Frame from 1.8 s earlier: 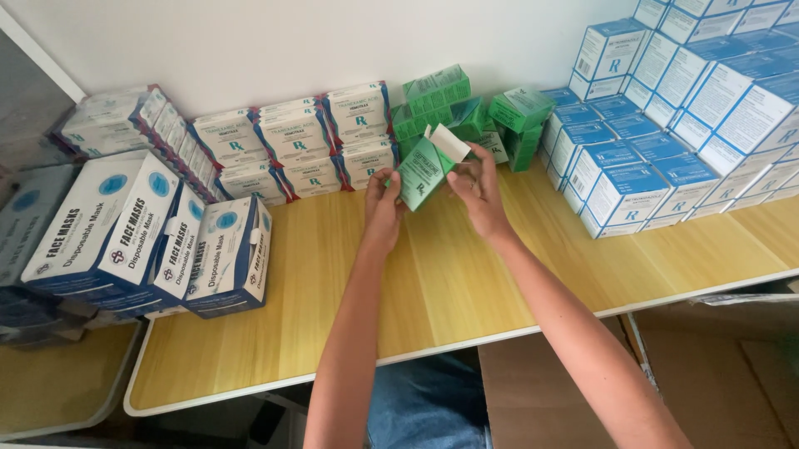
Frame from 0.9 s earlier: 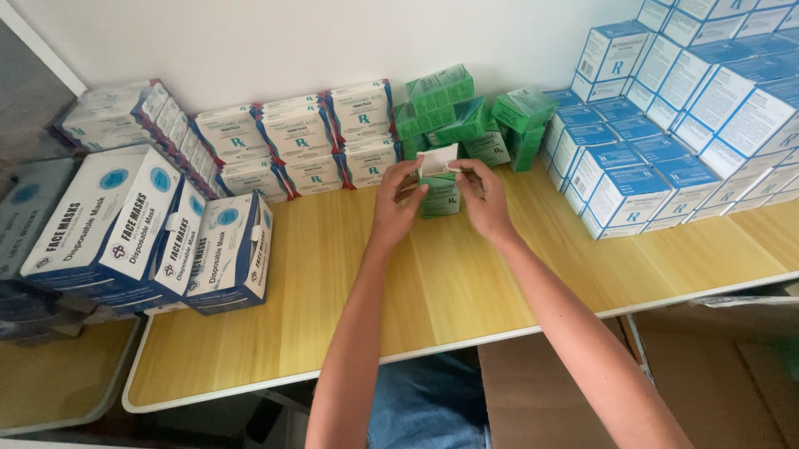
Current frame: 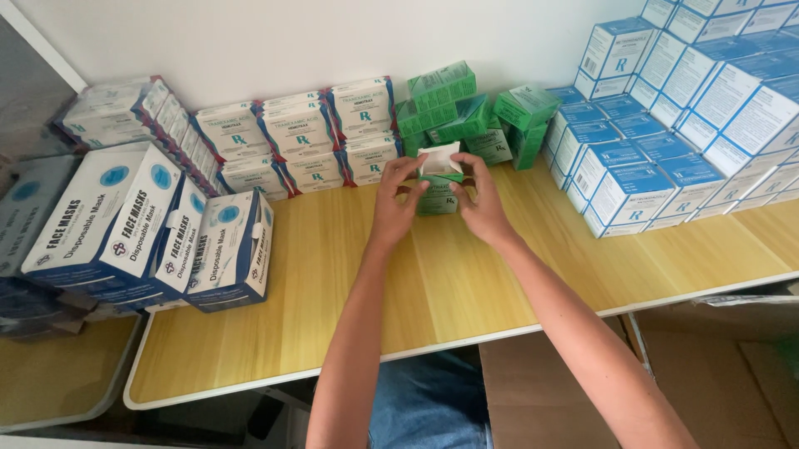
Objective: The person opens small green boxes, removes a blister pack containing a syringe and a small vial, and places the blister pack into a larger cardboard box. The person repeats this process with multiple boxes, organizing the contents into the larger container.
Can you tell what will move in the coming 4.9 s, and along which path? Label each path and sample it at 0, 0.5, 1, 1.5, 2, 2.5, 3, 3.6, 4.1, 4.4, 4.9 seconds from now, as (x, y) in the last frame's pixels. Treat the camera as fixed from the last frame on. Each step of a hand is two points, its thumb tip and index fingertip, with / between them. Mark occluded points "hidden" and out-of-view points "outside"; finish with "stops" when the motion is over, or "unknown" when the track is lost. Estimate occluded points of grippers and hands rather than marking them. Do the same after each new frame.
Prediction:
small green medicine box: (439, 188) (436, 188) (435, 186) (436, 185) (437, 186) (437, 187) (438, 184) (472, 181) (798, 315) outside outside
left hand: (429, 186)/(426, 154) (419, 179)/(427, 158) (419, 175)/(415, 156) (422, 176)/(425, 161) (424, 174)/(426, 164) (424, 176)/(427, 166) (434, 193)/(427, 162) (449, 198)/(463, 165) (706, 308)/(777, 278) outside outside
right hand: (451, 186)/(453, 158) (448, 187)/(454, 158) (446, 186)/(454, 153) (456, 170)/(455, 163) (457, 171)/(459, 156) (458, 172)/(457, 165) (457, 178)/(457, 162) (471, 189)/(478, 162) (766, 337)/(792, 305) outside outside

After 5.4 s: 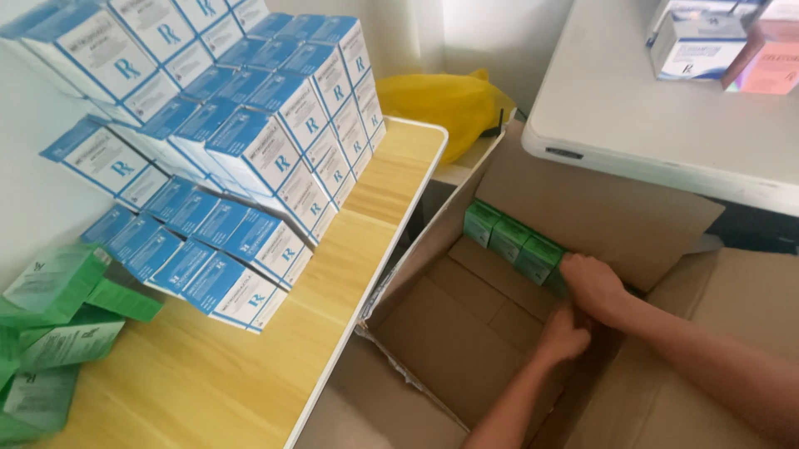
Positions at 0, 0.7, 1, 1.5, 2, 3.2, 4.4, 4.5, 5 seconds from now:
small green medicine box: (564, 282) (579, 274) (579, 274) hidden hidden hidden hidden hidden hidden
small green medicine box: outside outside outside outside outside outside (13, 433) (22, 431) (5, 429)
left hand: (590, 320)/(587, 300) (499, 310)/(519, 303) (389, 338)/(411, 330) (81, 396)/(90, 379) outside outside outside outside outside
right hand: (577, 281)/(573, 278) (562, 299)/(534, 282) (549, 290)/(544, 276) (307, 367)/(317, 357) outside outside (1, 425)/(10, 375) (9, 419)/(21, 381) outside

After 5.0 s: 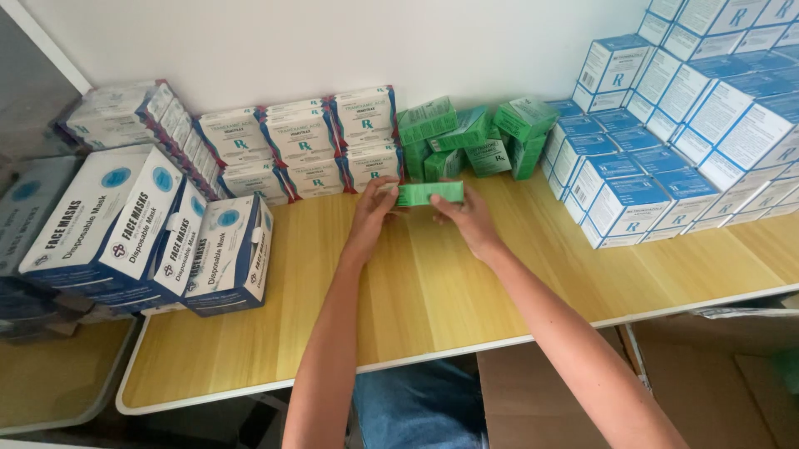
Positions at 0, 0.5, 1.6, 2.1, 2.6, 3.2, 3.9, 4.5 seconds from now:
small green medicine box: (431, 195) (439, 190) (451, 189) (446, 186) (468, 176) (458, 178) (449, 177) (467, 169)
white blister tray with vial: hidden hidden hidden hidden (402, 199) (420, 223) stops
left hand: (394, 189)/(398, 182) (408, 203)/(411, 192) (417, 199)/(415, 177) (417, 202)/(421, 196) (379, 186)/(384, 192) (402, 200)/(399, 197) (420, 193)/(418, 174) (407, 185)/(406, 181)
right hand: (436, 197)/(438, 184) (457, 178)/(464, 196) (479, 173)/(464, 190) (473, 176)/(473, 181) (488, 169)/(496, 169) (478, 172)/(487, 160) (478, 172)/(479, 165) (495, 172)/(500, 161)

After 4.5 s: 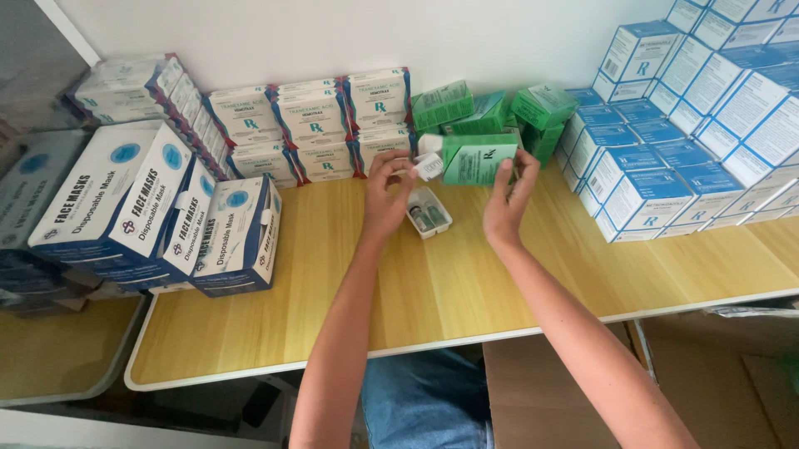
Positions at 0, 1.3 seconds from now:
small green medicine box: (478, 160) (454, 203)
white blister tray with vial: (427, 212) (421, 194)
left hand: (416, 174)/(415, 170) (401, 169)/(397, 172)
right hand: (507, 163)/(513, 152) (458, 183)/(482, 172)

